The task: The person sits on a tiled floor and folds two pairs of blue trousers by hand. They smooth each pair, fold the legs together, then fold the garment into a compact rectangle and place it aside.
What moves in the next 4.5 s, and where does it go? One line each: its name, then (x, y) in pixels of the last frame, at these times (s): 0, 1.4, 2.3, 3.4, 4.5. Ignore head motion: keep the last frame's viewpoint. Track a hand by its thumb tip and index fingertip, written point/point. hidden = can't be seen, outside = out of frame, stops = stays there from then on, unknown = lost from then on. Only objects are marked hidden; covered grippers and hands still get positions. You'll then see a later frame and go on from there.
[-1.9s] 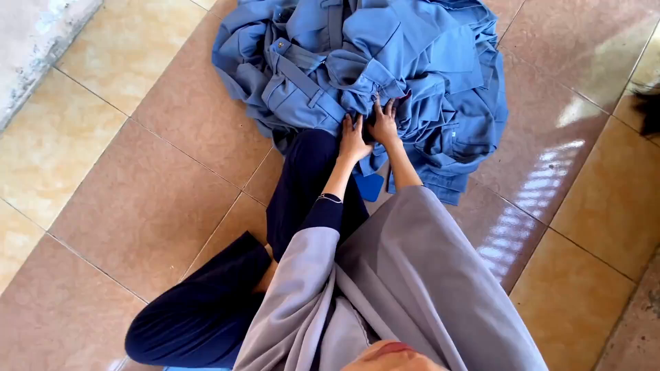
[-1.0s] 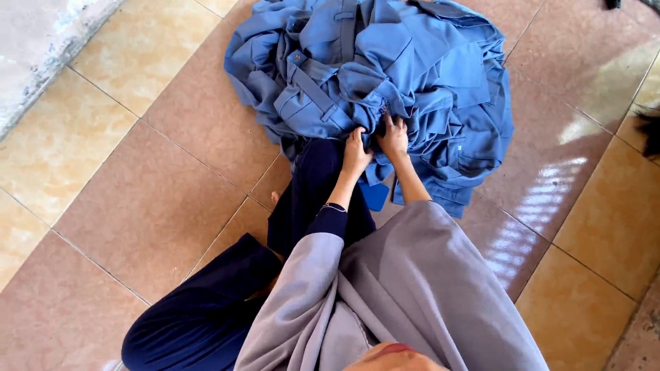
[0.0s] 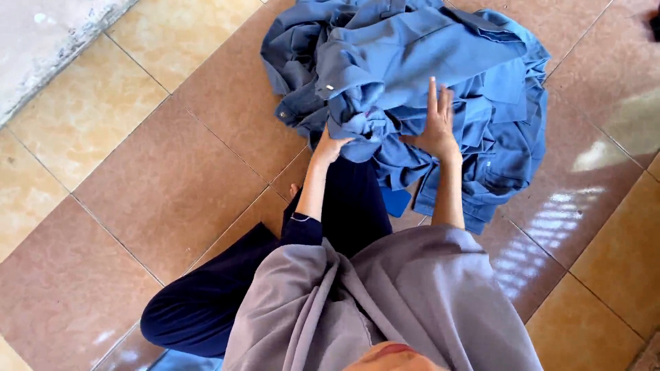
blue trousers: (382, 72) (242, 102) (171, 160) (193, 159) (126, 197)
left hand: (364, 135)/(353, 110) (217, 154)/(204, 146) (211, 218)/(204, 202) (173, 225)/(153, 242) (96, 233)/(61, 214)
right hand: (400, 140)/(432, 77) (238, 118)/(236, 88) (232, 183)/(215, 155) (252, 143)/(245, 131) (149, 179)/(149, 182)

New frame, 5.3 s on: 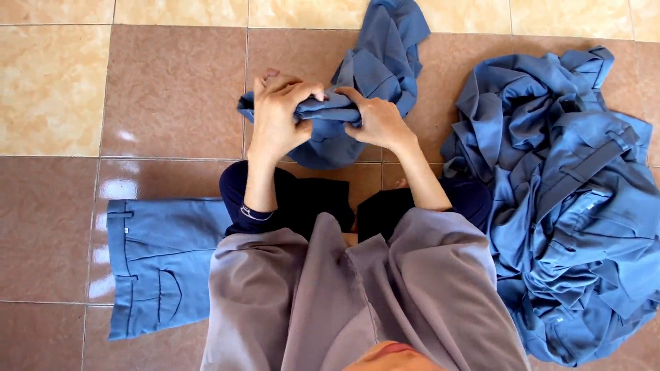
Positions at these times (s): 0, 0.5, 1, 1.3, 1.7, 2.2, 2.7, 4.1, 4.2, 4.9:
blue trousers: (345, 103) (333, 118) (354, 49) (370, 103) (367, 106) (369, 107) (371, 108) (350, 96) (346, 93) (301, 86)
left hand: (298, 115)/(318, 101) (271, 127)/(288, 121) (207, 69)/(211, 60) (265, 128)/(265, 121) (349, 168)/(351, 159) (348, 161)/(353, 152) (350, 167)/(360, 154) (310, 102)/(304, 100) (304, 92)/(299, 91) (235, 23)/(228, 1)
right hand: (352, 126)/(337, 92) (350, 117)/(346, 111) (445, 75)/(452, 63) (380, 156)/(380, 152) (372, 155)/(374, 151) (371, 155)/(373, 152) (373, 155)/(374, 151) (364, 146)/(367, 135) (361, 144)/(363, 133) (353, 156)/(353, 151)

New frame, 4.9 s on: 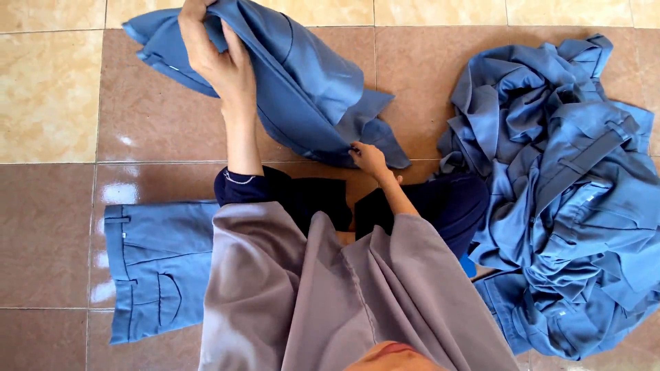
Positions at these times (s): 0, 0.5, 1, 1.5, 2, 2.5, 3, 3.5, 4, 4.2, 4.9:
blue trousers: (294, 82) (303, 89) (331, 91) (324, 102) (290, 102) (275, 106) (271, 106) (269, 108) (270, 108) (283, 109) (292, 109)
left hand: (218, 18)/outside (189, 42)/(188, 54) (229, 129)/(219, 130) (333, 150)/(318, 119) (256, 140)/(244, 125) (317, 149)/(302, 121) (310, 150)/(292, 121) (311, 152)/(294, 122) (312, 144)/(299, 128) (316, 135)/(310, 126) (325, 136)/(318, 132)
right hand: (350, 152)/(350, 147) (453, 93)/(453, 89) (424, 133)/(426, 130) (408, 153)/(411, 135) (398, 144)/(406, 136) (406, 141)/(419, 129) (417, 132)/(418, 127) (405, 146)/(413, 138) (422, 132)/(424, 125) (459, 121)/(468, 107) (371, 126)/(370, 119)

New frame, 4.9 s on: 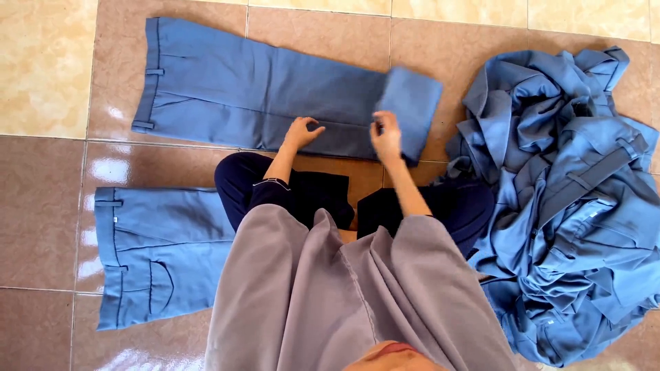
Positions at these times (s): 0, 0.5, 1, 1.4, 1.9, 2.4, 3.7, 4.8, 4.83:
blue trousers: (294, 98) (283, 100) (262, 94) (265, 94) (348, 106) (362, 112) (331, 106) (360, 101) (360, 101)
left hand: (325, 128)/(318, 124) (323, 127)/(321, 121) (270, 115)/(256, 106) (294, 131)/(276, 116) (306, 119)/(302, 111) (320, 121)/(316, 119) (330, 158)/(323, 162) (314, 129)/(299, 116) (314, 130)/(299, 117)
right hand: (374, 123)/(374, 115) (319, 138)/(321, 139) (371, 139)/(379, 133) (371, 145)/(380, 138) (471, 111)/(475, 108) (388, 123)/(392, 115) (378, 159)/(366, 128) (375, 151)/(387, 149) (373, 151)/(385, 151)

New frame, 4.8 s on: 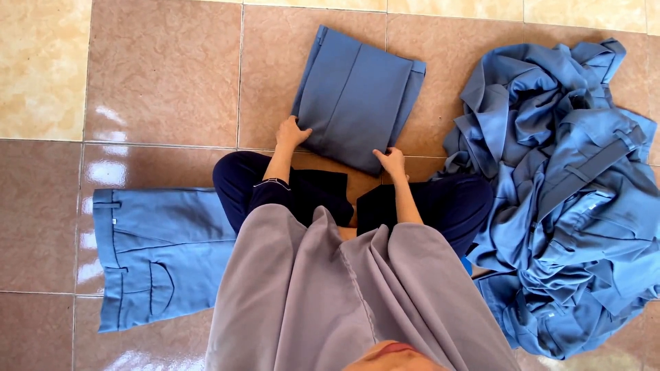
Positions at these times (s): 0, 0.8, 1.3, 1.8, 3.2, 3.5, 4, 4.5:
left hand: (311, 130)/(296, 118) (311, 136)/(296, 130) (308, 134)/(295, 125) (328, 153)/(320, 130) (323, 138)/(312, 131) (320, 138)/(314, 132) (319, 138)/(307, 127) (323, 142)/(305, 136)
right hand: (371, 150)/(383, 149) (377, 150)/(392, 146) (384, 145)/(398, 142) (372, 150)/(389, 137) (376, 138)/(380, 125) (400, 146)/(411, 137) (390, 144)/(397, 140) (388, 143)/(394, 141)

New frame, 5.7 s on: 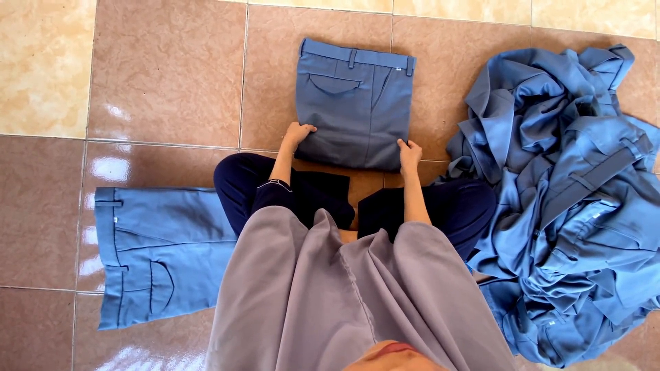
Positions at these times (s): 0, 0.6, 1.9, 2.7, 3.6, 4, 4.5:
blue trousers: (353, 106) (352, 120) (267, 134) (113, 295) (147, 258) (142, 262) (148, 262)
left hand: (319, 128)/(304, 125) (317, 148)/(301, 130) (190, 150)/(199, 155) (81, 350)/(101, 336) (163, 293)/(170, 293) (180, 302)/(183, 298) (154, 303)/(166, 301)
right hand: (399, 141)/(400, 141) (385, 154)/(391, 143) (339, 111)/(338, 94) (129, 230)/(141, 217) (179, 197)/(184, 187) (178, 207)/(175, 195) (175, 211)/(175, 195)

